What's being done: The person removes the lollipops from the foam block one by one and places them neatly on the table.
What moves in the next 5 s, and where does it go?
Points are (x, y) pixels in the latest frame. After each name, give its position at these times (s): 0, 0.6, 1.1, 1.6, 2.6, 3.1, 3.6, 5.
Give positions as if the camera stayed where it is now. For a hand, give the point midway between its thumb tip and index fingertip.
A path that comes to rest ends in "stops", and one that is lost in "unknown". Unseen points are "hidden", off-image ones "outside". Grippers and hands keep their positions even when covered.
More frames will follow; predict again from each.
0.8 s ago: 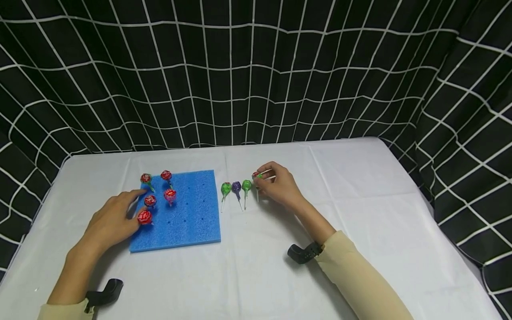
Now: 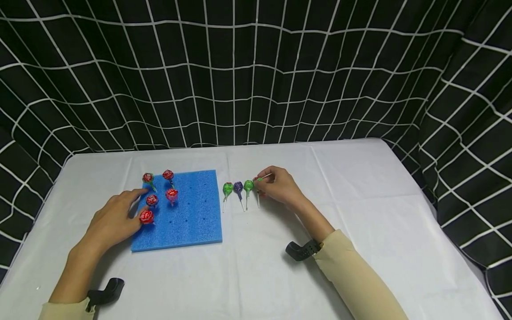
right hand: (268, 179) (266, 181) (267, 182) (268, 179) (241, 181) (219, 187) (208, 191) (190, 192)

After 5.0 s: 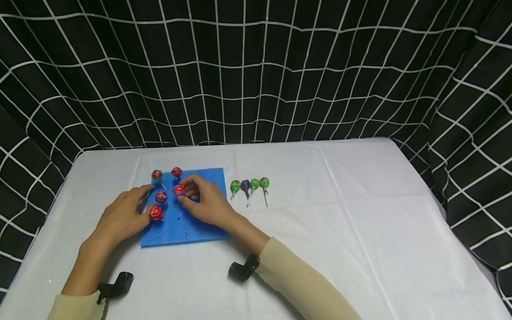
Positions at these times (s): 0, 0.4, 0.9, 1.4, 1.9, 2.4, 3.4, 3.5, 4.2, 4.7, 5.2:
pink lollipop with red top: (179, 190) (177, 191) (177, 191) (177, 189) (178, 185) (186, 182) (232, 171) (236, 169) (214, 189) (212, 179) (213, 176)
right hand: (198, 189) (195, 190) (195, 190) (195, 188) (195, 183) (202, 182) (244, 174) (248, 172) (245, 180) (228, 177) (228, 174)

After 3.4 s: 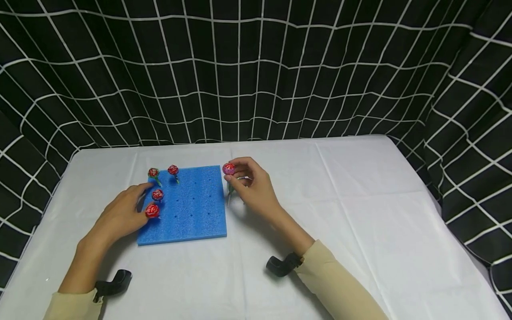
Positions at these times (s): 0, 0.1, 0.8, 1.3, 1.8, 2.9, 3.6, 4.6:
pink lollipop with red top: (229, 169) (233, 167) (212, 187) (208, 176) (209, 173) (212, 174) (228, 163) (271, 166)
right hand: (241, 171) (245, 169) (242, 178) (225, 174) (225, 172) (226, 171) (241, 164) (278, 166)

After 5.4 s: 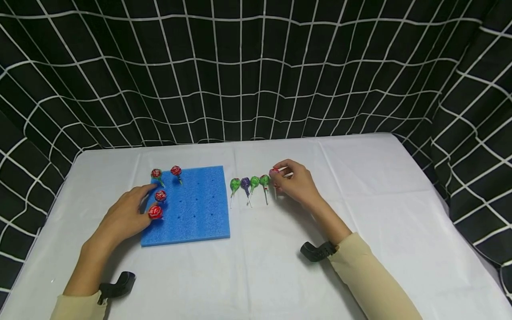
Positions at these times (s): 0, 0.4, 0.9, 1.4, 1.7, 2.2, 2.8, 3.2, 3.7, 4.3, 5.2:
red lollipop: (155, 212) (155, 212) (155, 212) (155, 212) (155, 212) (155, 212) (155, 212) (155, 212) (154, 211) (152, 214) (178, 199)
right hand: (281, 171) (283, 173) (283, 174) (281, 172) (270, 175) (235, 190) (198, 203) (182, 204) (173, 209) (173, 211) (196, 197)

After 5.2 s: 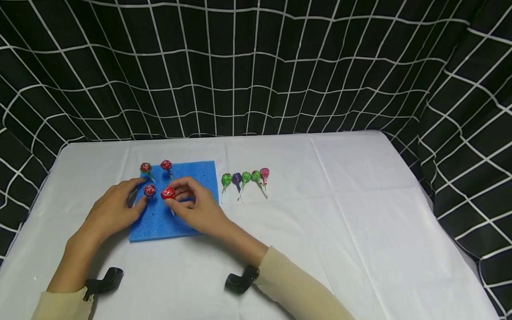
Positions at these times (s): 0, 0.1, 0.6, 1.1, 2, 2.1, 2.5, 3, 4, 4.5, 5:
red lollipop: (168, 194) (178, 192) (207, 185) (232, 176) (252, 165) (254, 164) (264, 162) (273, 166) (274, 172) (275, 169) (275, 166)
right hand: (187, 192) (196, 191) (223, 184) (246, 177) (262, 167) (265, 165) (273, 163) (281, 165) (283, 169) (285, 168) (289, 163)

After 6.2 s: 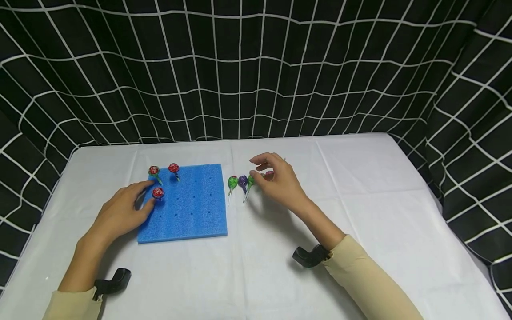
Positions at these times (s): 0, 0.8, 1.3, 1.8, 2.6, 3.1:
right hand: (263, 167) (221, 181) (194, 186) (184, 186) (177, 191) (176, 192)

